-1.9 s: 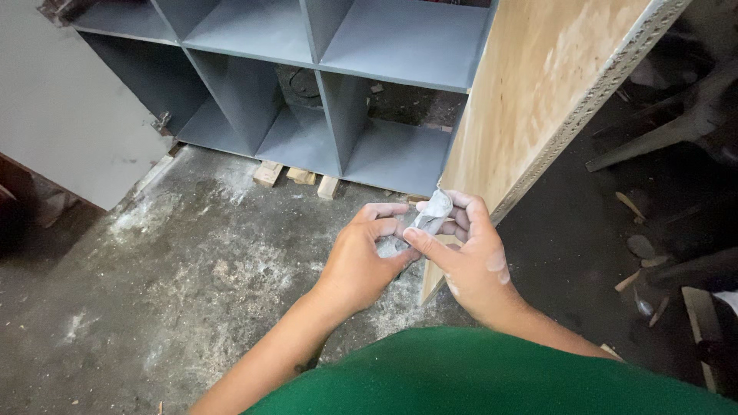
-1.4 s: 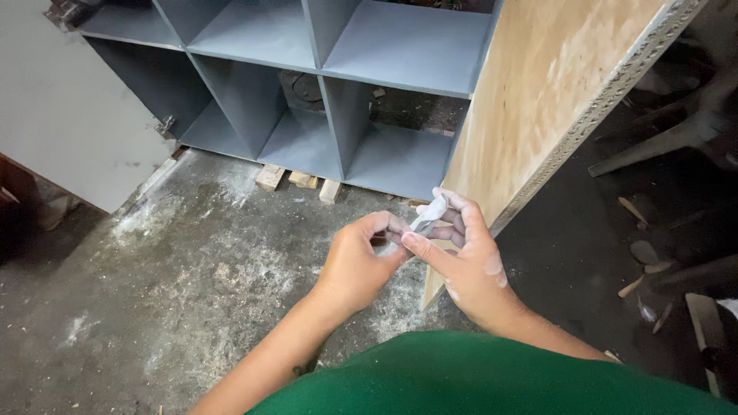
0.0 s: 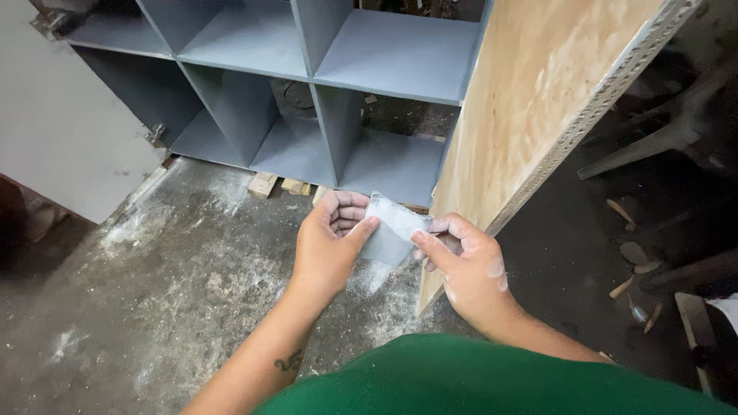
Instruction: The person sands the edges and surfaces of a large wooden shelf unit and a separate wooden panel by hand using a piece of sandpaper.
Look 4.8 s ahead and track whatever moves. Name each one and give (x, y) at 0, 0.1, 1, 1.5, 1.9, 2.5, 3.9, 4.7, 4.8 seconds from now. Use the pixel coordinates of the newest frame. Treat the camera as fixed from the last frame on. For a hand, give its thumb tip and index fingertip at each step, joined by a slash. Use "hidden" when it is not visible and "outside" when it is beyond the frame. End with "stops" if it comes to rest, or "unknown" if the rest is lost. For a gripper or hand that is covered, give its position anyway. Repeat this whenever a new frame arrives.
folded gray-white sandpaper: (392, 231) (393, 231) (410, 226) (419, 235) (424, 243) (434, 246) (426, 249) (431, 233) (431, 234)
left hand: (376, 222)/(367, 205) (378, 222)/(367, 207) (422, 262)/(397, 206) (432, 268)/(414, 218) (437, 277)/(424, 235) (443, 279)/(432, 240) (435, 277)/(419, 247) (445, 266)/(428, 224) (445, 266)/(429, 224)
right hand: (417, 239)/(418, 236) (419, 238)/(419, 239) (430, 239)/(428, 237) (436, 243)/(431, 235) (448, 242)/(442, 229) (459, 239)/(454, 225) (451, 239)/(451, 210) (442, 242)/(444, 244) (441, 243)/(441, 242)

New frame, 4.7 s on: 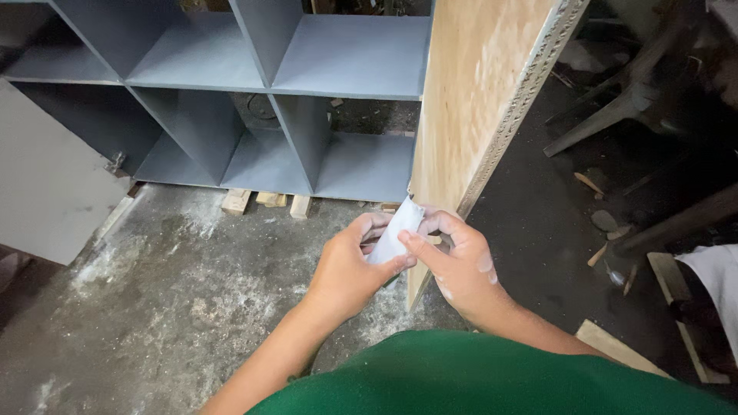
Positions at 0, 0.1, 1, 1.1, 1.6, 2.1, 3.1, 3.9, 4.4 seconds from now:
folded gray-white sandpaper: (397, 232) (397, 233) (404, 233) (404, 234) (503, 198) (515, 194) (407, 242) (417, 245) (422, 238)
left hand: (413, 262)/(393, 223) (413, 262)/(394, 223) (418, 265)/(400, 222) (420, 265)/(403, 220) (397, 227)/(395, 206) (400, 229)/(402, 218) (405, 238)/(410, 213) (415, 258)/(425, 222) (413, 246)/(414, 237)
right hand: (408, 239)/(411, 241) (407, 240)/(408, 238) (408, 242)/(406, 221) (408, 242)/(406, 221) (523, 195)/(507, 155) (512, 246)/(527, 174) (412, 285)/(424, 257) (420, 268)/(430, 259) (416, 273)/(423, 244)

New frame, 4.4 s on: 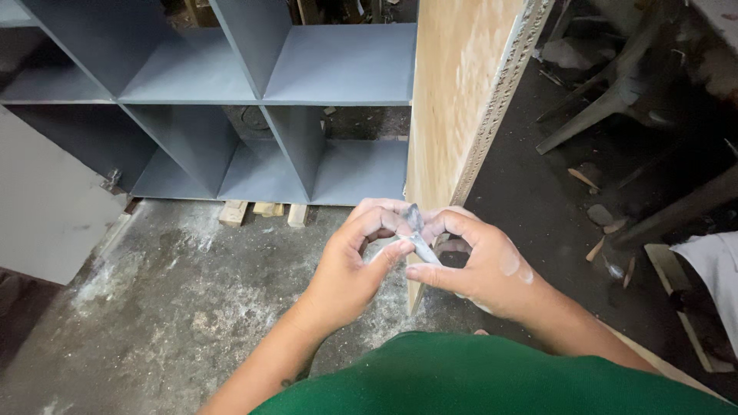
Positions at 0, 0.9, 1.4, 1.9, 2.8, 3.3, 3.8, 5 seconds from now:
folded gray-white sandpaper: (417, 240) (415, 233) (406, 237) (410, 230) (413, 222) (379, 240) (321, 189) (299, 20)
left hand: (409, 248)/(410, 239) (401, 241)/(401, 231) (386, 238)/(385, 221) (355, 202)/(358, 187) (318, 197)/(342, 209) (324, 178)/(326, 188) (198, 158)/(237, 171) (209, 68)/(226, 81)
right hand: (414, 275)/(419, 246) (417, 268)/(420, 239) (407, 275)/(405, 238) (407, 269)/(411, 236) (409, 251)/(411, 232) (378, 265)/(378, 249) (310, 212)/(321, 201) (281, 30)/(301, 9)

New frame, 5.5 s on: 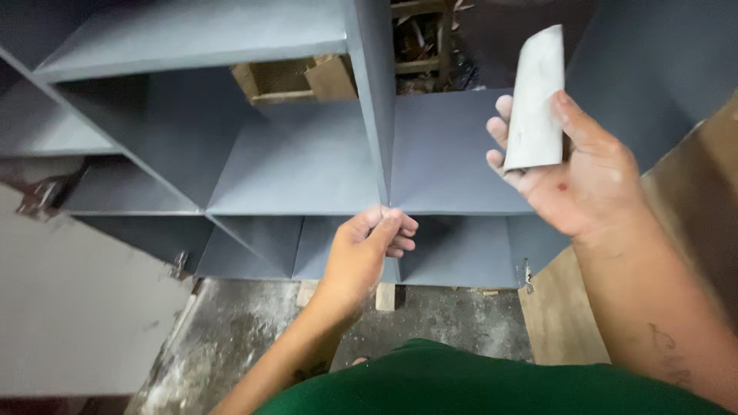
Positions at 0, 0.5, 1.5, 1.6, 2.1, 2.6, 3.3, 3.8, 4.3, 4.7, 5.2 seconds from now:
folded gray-white sandpaper: (536, 101) (498, 103) (440, 150) (437, 162) (442, 184) (441, 185) (469, 201) (545, 230) (595, 254) (644, 359) outside
left hand: (394, 215)/(411, 228) (400, 209)/(413, 222) (407, 141)/(409, 141) (408, 144)/(409, 150) (411, 169)/(411, 173) (416, 188)/(417, 198) (432, 202)/(444, 213) (417, 218)/(430, 226) (448, 241)/(463, 247) (483, 312)/(496, 310) (552, 404)/(566, 397)
right hand: (563, 99)/(526, 90) (534, 90)/(476, 90) (442, 167)/(452, 137) (458, 157)/(472, 138) (463, 162)/(461, 162) (476, 154)/(458, 157) (497, 172)/(470, 166) (578, 197)/(553, 196) (636, 226)/(591, 214) (665, 343)/(631, 310) outside

